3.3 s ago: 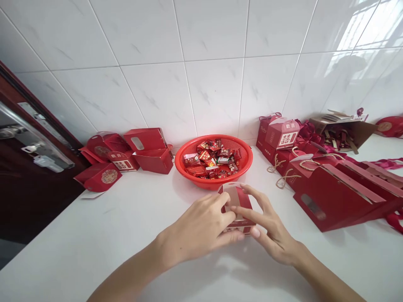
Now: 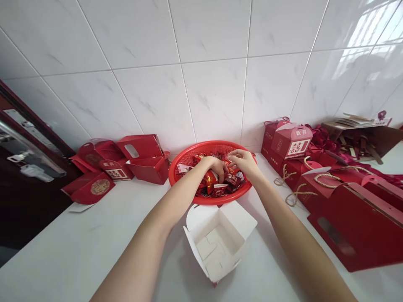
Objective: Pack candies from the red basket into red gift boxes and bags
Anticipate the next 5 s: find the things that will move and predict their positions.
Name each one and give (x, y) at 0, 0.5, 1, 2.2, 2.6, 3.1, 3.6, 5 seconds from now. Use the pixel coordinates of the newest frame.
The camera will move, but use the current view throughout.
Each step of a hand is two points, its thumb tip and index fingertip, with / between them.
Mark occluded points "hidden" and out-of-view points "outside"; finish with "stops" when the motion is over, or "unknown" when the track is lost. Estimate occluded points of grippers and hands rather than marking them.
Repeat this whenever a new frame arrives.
bunch of red wrapped candies: hidden hidden hidden (225, 151) (228, 153) (227, 154) (233, 148) (229, 152)
left hand: (223, 174)/(224, 171) (227, 173)/(232, 168) (233, 166)/(232, 168) (225, 156)/(231, 147) (222, 162)/(233, 145) (228, 150)/(226, 151) (230, 149)/(232, 148) (228, 142)/(230, 152)
right hand: (228, 159)/(228, 158) (229, 158)/(229, 158) (226, 161)/(227, 161) (227, 156)/(229, 152) (227, 155)/(230, 149) (224, 156)/(230, 155) (232, 146)/(240, 151) (231, 151)/(233, 153)

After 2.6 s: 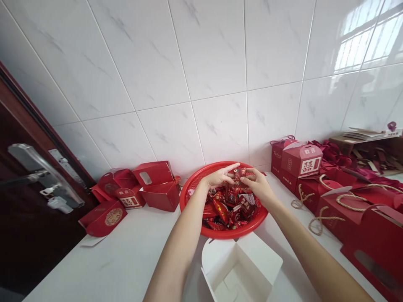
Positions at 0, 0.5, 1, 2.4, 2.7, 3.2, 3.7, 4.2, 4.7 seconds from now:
bunch of red wrapped candies: (239, 174) (239, 176) (244, 171) (241, 175) (243, 177) (251, 183) stops
left hand: (235, 185)/(243, 166) (239, 173)/(238, 173) (241, 171)/(243, 169) (238, 164)/(241, 173) (241, 177)/(240, 171) (245, 192)/(243, 190) (238, 188)/(240, 183) (226, 222)/(230, 212) unknown
right hand: (238, 178)/(241, 171) (236, 179)/(242, 178) (243, 169)/(251, 172) (242, 174)/(245, 175) (244, 179)/(240, 173) (246, 176)/(244, 173) stops

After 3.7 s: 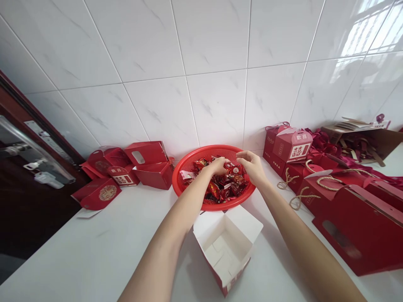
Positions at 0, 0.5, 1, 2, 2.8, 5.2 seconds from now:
bunch of red wrapped candies: (241, 164) (241, 163) (240, 165) (234, 157) (235, 156) (240, 159)
left hand: (230, 170)/(232, 166) (217, 198)/(221, 190) unknown

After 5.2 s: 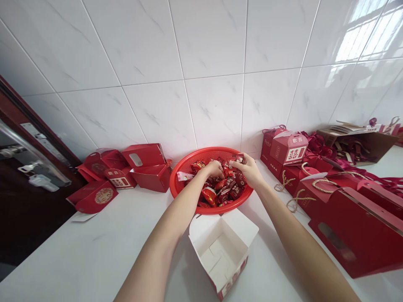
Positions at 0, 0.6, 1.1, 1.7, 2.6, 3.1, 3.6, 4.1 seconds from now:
bunch of red wrapped candies: (237, 161) (235, 156) (235, 155) (236, 156) (222, 207) (219, 262) stops
right hand: (228, 161)/(233, 159) (231, 157)/(234, 155) (232, 157)/(236, 155) (233, 155)/(237, 156) (213, 195)/(219, 194) (222, 206)/(216, 203) (254, 158)/(251, 159) (251, 161)/(248, 164)

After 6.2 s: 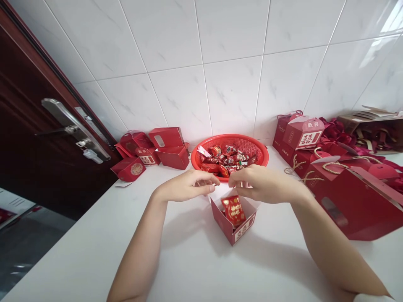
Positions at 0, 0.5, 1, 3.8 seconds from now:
red gift box with white double-happiness label: (234, 216) (234, 216) (226, 226) hidden
left hand: (218, 189)/(221, 188) (216, 208)/(220, 194) (221, 217)/(225, 192) (236, 217)/(242, 205)
right hand: (236, 188)/(237, 193) (253, 200)/(258, 192) (242, 234)/(239, 220) (386, 186)/(396, 155)

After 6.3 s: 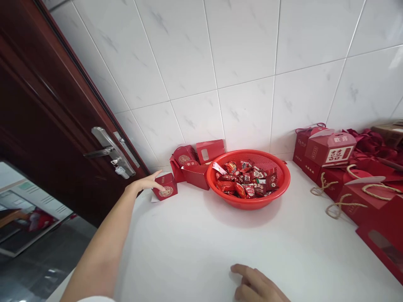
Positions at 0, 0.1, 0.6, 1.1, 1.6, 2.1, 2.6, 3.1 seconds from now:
red gift box with round gold emblem: (165, 186) (165, 187) (206, 226) (261, 272) (259, 280) (255, 271) (265, 272) (261, 265)
left hand: (166, 189)/(164, 171) (166, 191)/(167, 176) (210, 215)/(196, 209) (268, 223)/(244, 226) (265, 281)/(249, 245) (237, 241)/(248, 247) (261, 296)/(250, 244) (255, 284)/(245, 238)

